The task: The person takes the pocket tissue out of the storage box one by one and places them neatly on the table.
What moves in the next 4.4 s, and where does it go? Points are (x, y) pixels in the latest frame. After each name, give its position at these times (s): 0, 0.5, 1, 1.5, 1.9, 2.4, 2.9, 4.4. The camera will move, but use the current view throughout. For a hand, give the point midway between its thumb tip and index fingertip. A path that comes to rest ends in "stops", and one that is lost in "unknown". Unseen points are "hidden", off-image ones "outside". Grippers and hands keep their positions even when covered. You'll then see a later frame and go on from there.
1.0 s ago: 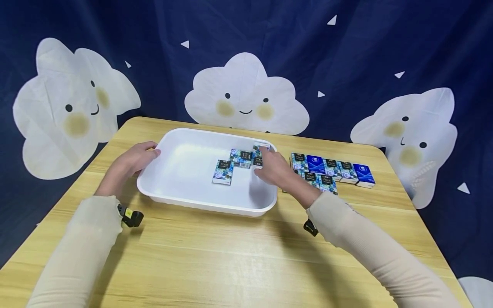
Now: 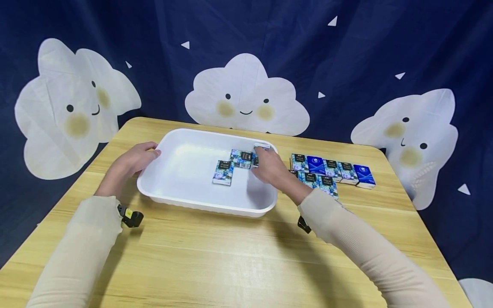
blue floral pocket tissue pack: (260, 154) (258, 155) (257, 157) (257, 158) (257, 159) (258, 156) (263, 153) (334, 156)
right hand: (252, 158) (253, 155) (255, 155) (257, 156) (257, 159) (258, 158) (266, 154) (337, 160)

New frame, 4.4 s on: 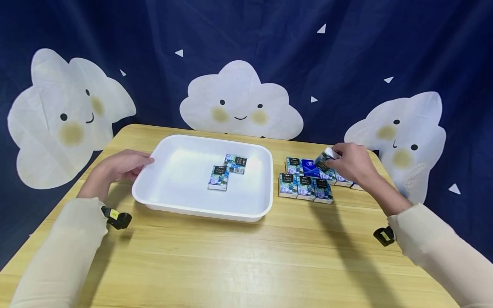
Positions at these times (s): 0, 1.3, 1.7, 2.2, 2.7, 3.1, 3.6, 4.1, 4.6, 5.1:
blue floral pocket tissue pack: (327, 158) (345, 186) (344, 188) (343, 194) (342, 198) (343, 197) (342, 194) stops
right hand: (330, 162) (353, 186) (352, 189) (349, 197) (348, 201) (340, 201) (337, 198) (336, 195) (337, 194) (335, 185)

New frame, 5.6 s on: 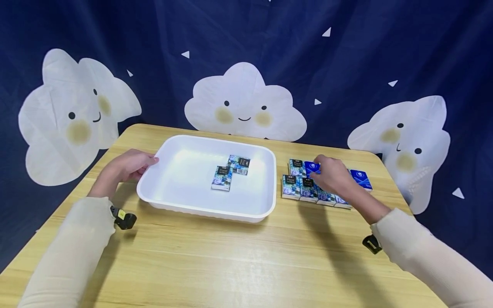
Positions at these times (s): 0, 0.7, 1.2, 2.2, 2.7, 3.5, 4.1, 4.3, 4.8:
blue floral pocket tissue pack: (222, 178) (222, 178) (222, 178) (218, 177) (218, 178) (225, 186) (226, 189) stops
right hand: (312, 168) (258, 158) (230, 167) (215, 176) (215, 176) (221, 183) (223, 190) (224, 190) (227, 191)

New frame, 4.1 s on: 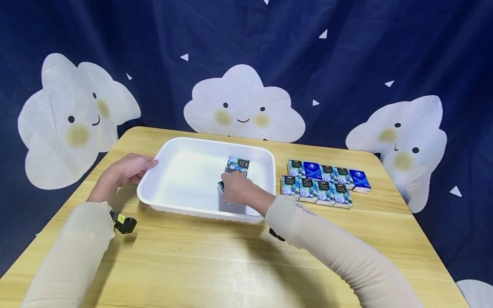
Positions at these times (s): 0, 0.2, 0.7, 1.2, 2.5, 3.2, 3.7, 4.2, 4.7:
blue floral pocket tissue pack: (226, 190) (226, 190) (228, 191) (237, 178) (314, 160) (344, 174) (362, 188) (362, 196) (361, 196)
right hand: (223, 191) (223, 191) (227, 192) (234, 178) (311, 158) (342, 171) (358, 185) (358, 192) (356, 194)

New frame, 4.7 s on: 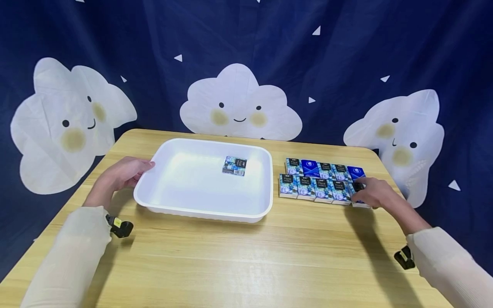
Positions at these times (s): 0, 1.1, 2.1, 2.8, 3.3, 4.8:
right hand: (354, 191) (358, 194) (357, 191) (356, 185) (329, 166) (233, 167)

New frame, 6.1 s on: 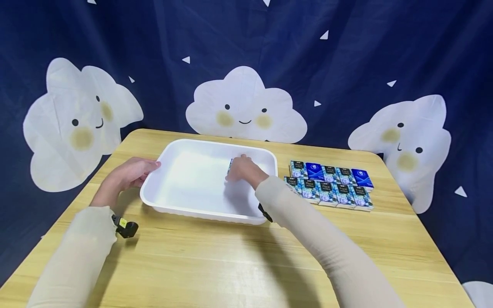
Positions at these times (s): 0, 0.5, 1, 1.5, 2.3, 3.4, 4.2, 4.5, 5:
blue floral pocket tissue pack: (233, 168) (235, 169) (236, 180) (239, 194) (246, 193) (247, 195) (256, 166) (270, 160) (303, 161)
right hand: (230, 175) (233, 176) (237, 186) (236, 198) (245, 193) (245, 196) (254, 168) (269, 161) (302, 160)

